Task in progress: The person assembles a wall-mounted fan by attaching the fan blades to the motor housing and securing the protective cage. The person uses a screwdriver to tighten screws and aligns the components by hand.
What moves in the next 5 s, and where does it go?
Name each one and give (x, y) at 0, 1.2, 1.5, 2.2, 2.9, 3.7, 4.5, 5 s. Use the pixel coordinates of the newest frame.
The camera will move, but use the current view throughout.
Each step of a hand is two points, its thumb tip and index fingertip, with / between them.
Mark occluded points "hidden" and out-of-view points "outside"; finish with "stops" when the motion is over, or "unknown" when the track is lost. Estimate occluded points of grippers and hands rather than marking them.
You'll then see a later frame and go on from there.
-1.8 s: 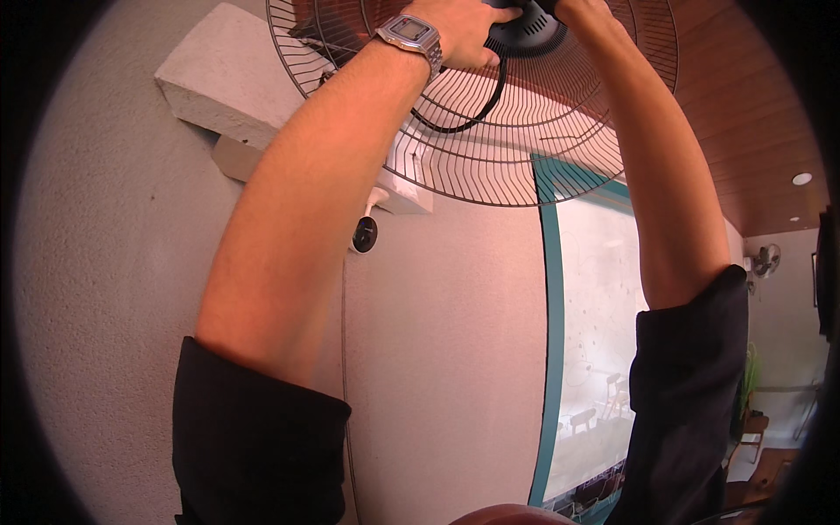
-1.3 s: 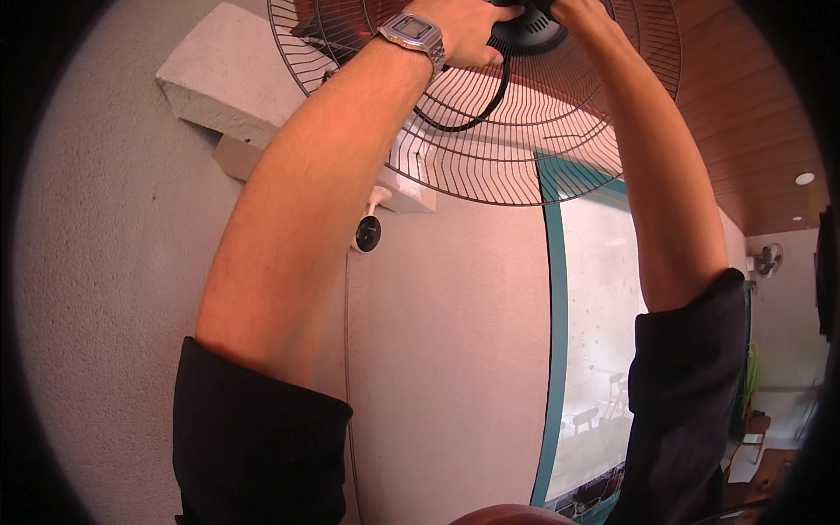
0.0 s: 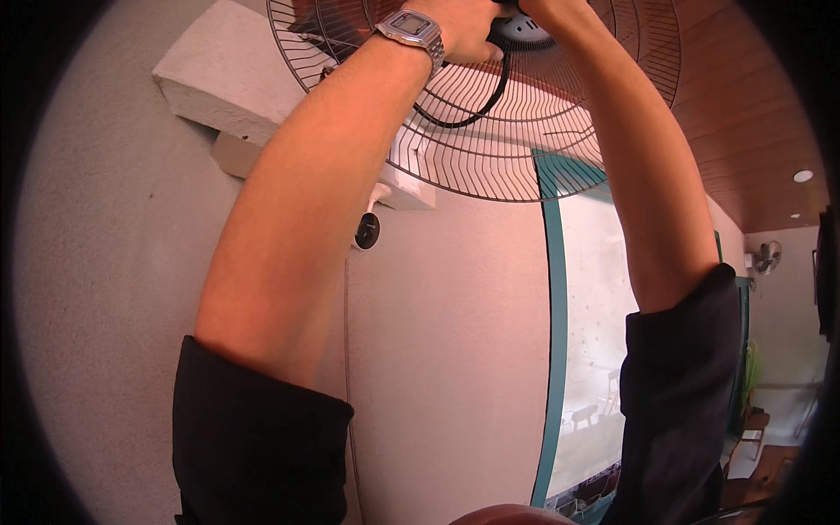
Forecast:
black wire fan cage: (501, 52) (496, 52) (493, 52) (476, 34) (476, 34) (476, 34) (488, 39) (483, 49)
left hand: (498, 52)/(514, 3) (492, 52)/outside (475, 51)/outside (488, 84)/(499, 26) (514, 144)/(523, 124) (514, 105)/(509, 90) (488, 86)/(504, 33) (480, 87)/(500, 33)
right hand: outside outside outside (510, 26)/(484, 35) (506, 123)/(487, 130) (522, 77)/(515, 106) (544, 54)/(547, 58) (527, 22)/(530, 22)

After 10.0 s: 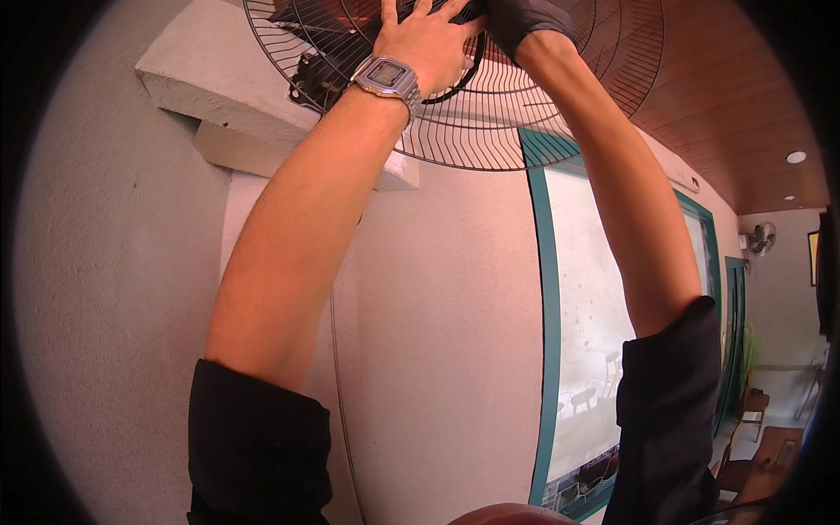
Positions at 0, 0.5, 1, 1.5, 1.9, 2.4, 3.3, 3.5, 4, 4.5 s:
right hand: (489, 2)/(493, 3) (486, 10)/(489, 13) (481, 11)/(489, 13) (477, 10)/(484, 11) (480, 5)/(492, 6) (538, 30)/(542, 30) outside outside outside outside

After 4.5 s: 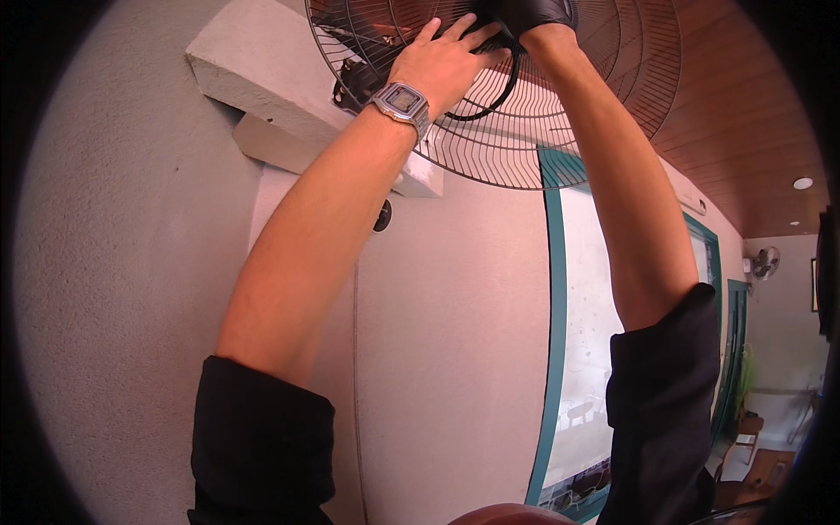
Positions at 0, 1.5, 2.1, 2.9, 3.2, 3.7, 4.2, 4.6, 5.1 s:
left hand: (474, 61)/(509, 50) (466, 60)/(496, 40) (480, 61)/(506, 40) (462, 61)/(498, 47) (460, 64)/(497, 48) (458, 66)/(496, 49) (444, 81)/(480, 62) (450, 143)/(483, 101) (430, 439)/(444, 428)
right hand: outside (493, 1)/(487, 8) (513, 4)/(516, 6) (504, 1)/(504, 5) (499, 1)/(498, 2) (499, 15)/(500, 11) (497, 12)/(503, 14) (490, 10)/(494, 12) (486, 12)/(492, 9)

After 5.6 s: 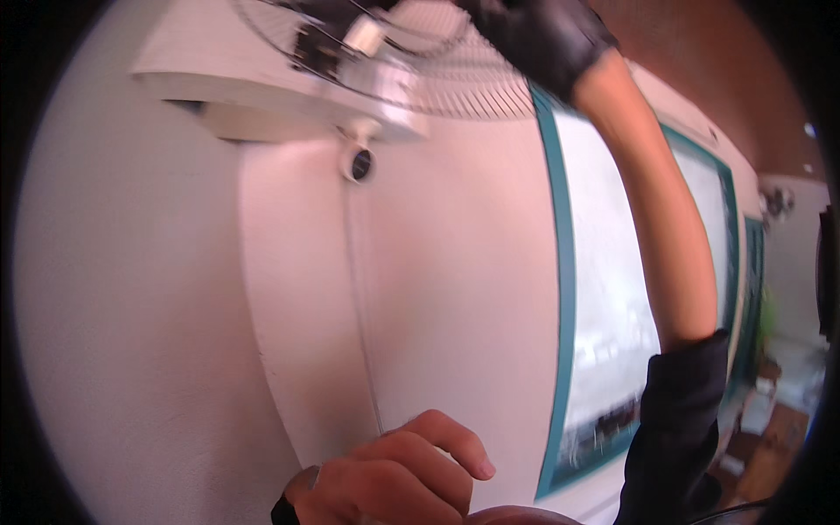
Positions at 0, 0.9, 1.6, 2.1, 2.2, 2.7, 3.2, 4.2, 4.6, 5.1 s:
black wire fan cage: (413, 33) (413, 33) (413, 33) (413, 33) (413, 33) (413, 33) (413, 33) outside outside outside
orange-handled screwdriver: hidden hidden hidden outside outside outside (517, 472) (654, 4) hidden hidden
left hand: outside (685, 481)/(689, 510) (613, 517)/(610, 518) outside outside outside (527, 485)/(530, 484) (463, 51)/outside unknown

